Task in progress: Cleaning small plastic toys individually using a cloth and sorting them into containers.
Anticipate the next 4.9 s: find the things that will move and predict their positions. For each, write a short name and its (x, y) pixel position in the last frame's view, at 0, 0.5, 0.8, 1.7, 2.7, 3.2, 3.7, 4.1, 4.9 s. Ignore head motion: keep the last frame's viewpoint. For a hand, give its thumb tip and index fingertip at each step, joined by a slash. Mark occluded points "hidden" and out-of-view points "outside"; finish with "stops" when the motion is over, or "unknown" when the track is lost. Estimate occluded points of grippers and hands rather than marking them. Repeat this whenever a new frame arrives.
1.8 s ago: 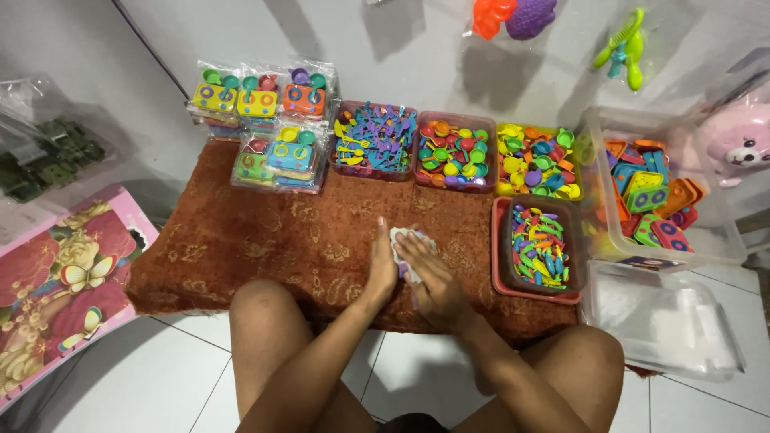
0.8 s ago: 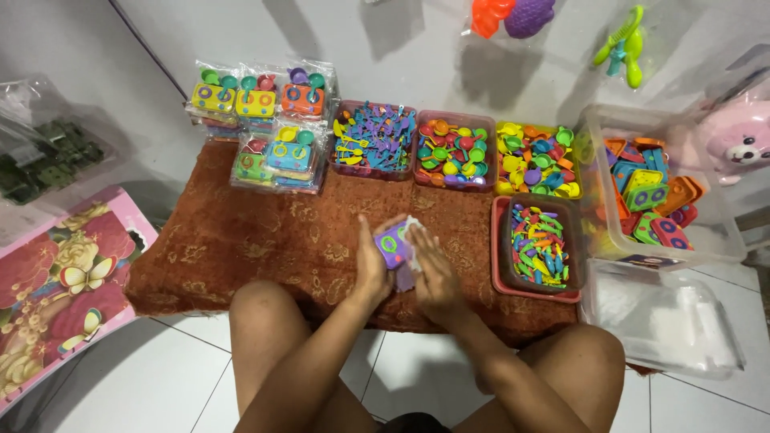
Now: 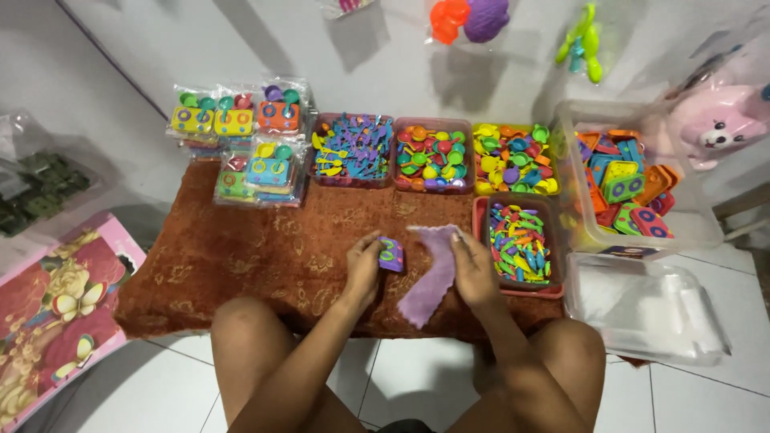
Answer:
lilac and white cleaning cloth: (433, 271) (446, 260) (438, 261) (400, 230) (411, 249) (409, 245) (417, 243) (421, 250) (419, 229)
purple toy stove: (390, 254) hidden hidden (425, 269) stops
left hand: (386, 246)/(381, 233) (439, 258)/(433, 238) (414, 218)/(450, 237) (392, 214)/(399, 232) (407, 222)/(406, 222) (394, 213)/(409, 221) (412, 230)/(406, 215) (405, 225)/(403, 209) (415, 234)/(409, 214)
right hand: (454, 236)/(444, 228) (483, 235)/(478, 243) (473, 227)/(470, 214) (511, 164)/(509, 161) (430, 238)/(433, 235) (409, 248)/(414, 240) (425, 232)/(424, 228) (440, 247)/(435, 230) (424, 247)/(422, 232)

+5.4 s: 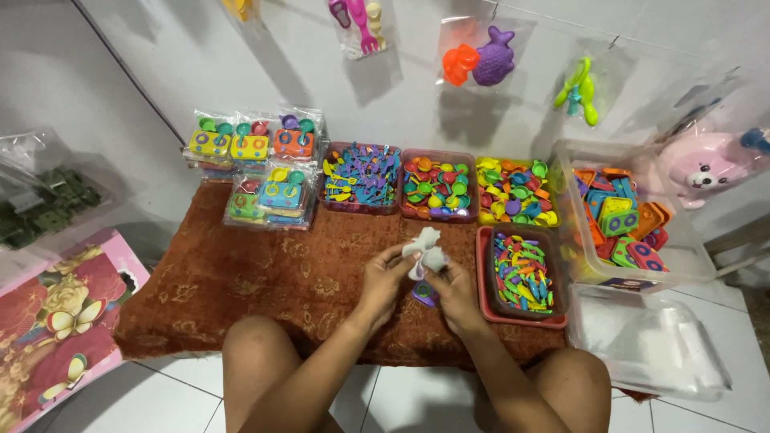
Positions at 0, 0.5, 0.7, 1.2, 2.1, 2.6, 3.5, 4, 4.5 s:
lilac and white cleaning cloth: (425, 253) (427, 257) (427, 255) (429, 257) (430, 256) (433, 256) (422, 255) (435, 264) (441, 260)
left hand: (419, 256)/(413, 243) (420, 258)/(417, 249) (424, 260)/(420, 244) (424, 266)/(420, 253) (427, 267)/(421, 253) (420, 262)/(422, 245) (407, 257)/(394, 226) (421, 272)/(420, 248) (424, 280)/(430, 257)
right hand: (421, 271)/(422, 263) (432, 269)/(426, 265) (429, 265)/(426, 263) (434, 261)/(429, 266) (440, 263)/(430, 264) (442, 264)/(432, 251) (426, 266)/(426, 265) (428, 265)/(429, 264) (435, 262)/(434, 261)

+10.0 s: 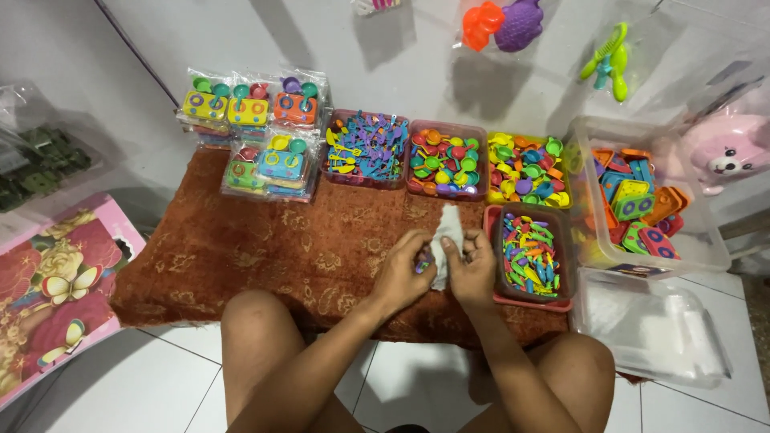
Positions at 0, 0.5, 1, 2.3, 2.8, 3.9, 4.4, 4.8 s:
lilac and white cleaning cloth: (446, 242) (444, 248) (441, 246) (446, 242) (443, 242) (451, 233) (445, 235) (482, 219)
yellow toy pot: hidden (430, 243) hidden (433, 231) hidden (422, 226) (433, 234) (423, 232)
left hand: (432, 267)/(436, 240) (435, 264)/(432, 237) (427, 264)/(433, 234) (427, 257)/(431, 227) (429, 260)/(433, 236) (427, 241)/(420, 213) (438, 248)/(434, 245) (422, 247)/(419, 241)
right hand: (445, 239)/(455, 233) (443, 240)/(454, 230) (438, 242)/(453, 230) (438, 242)/(452, 231) (435, 247)/(444, 232) (470, 233)/(466, 223) (450, 238)/(448, 228) (490, 219)/(486, 219)

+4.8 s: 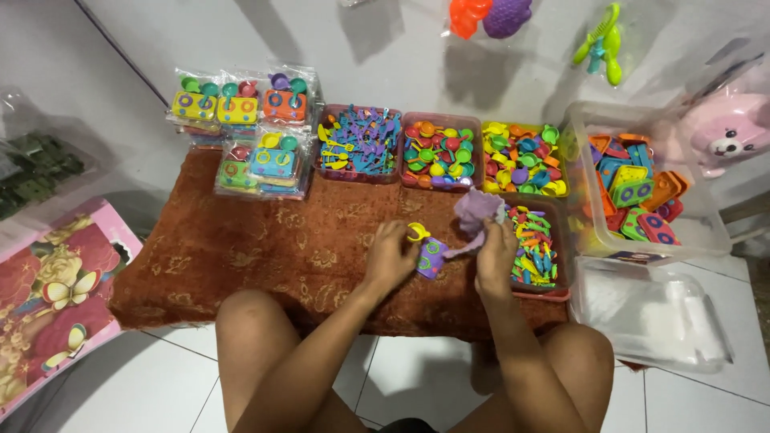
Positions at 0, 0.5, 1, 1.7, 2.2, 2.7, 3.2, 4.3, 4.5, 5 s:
lilac and white cleaning cloth: (476, 216) (435, 244) (402, 233) (375, 201) (386, 208) (386, 207) (401, 212) (413, 244) (416, 244) (417, 239)
yellow toy pot: (417, 231) hidden hidden (403, 238) (403, 238) (403, 238) hidden hidden hidden hidden
green toy frying pan: hidden hidden hidden hidden hidden (478, 160) (428, 201) (439, 237) stops
left hand: (418, 246)/(414, 240) (403, 221)/(411, 221) (402, 227)/(389, 249) (378, 210)/(377, 233) (384, 204)/(383, 225) (386, 204)/(387, 222) (366, 182)/(408, 190) (419, 240)/(422, 223) (415, 240)/(424, 224) (418, 247)/(429, 225)
right hand: (485, 217)/(480, 216) (456, 234)/(453, 216) (463, 195)/(462, 190) (458, 160)/(465, 154) (476, 157)/(474, 154) (472, 159)/(473, 154) (449, 209)/(452, 195) (438, 245)/(436, 235) stops

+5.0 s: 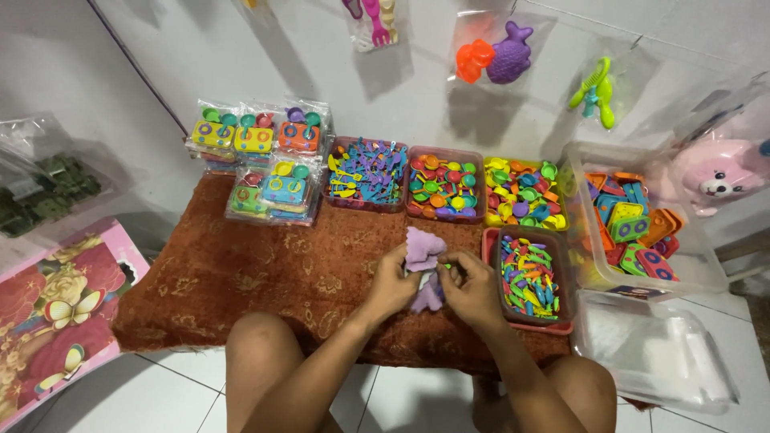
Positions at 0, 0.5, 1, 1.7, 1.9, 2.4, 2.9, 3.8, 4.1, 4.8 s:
lilac and white cleaning cloth: (423, 266) (420, 263) (420, 268) (416, 264) (419, 286) (416, 261) stops
left hand: (424, 274)/(435, 252) (418, 271)/(428, 256) (415, 271)/(425, 256) (416, 267)/(419, 244) (425, 279)/(430, 264) (415, 262)/(419, 241) (413, 264)/(414, 238) (413, 258)/(410, 236) (420, 260)/(413, 244) (420, 264)/(418, 250)

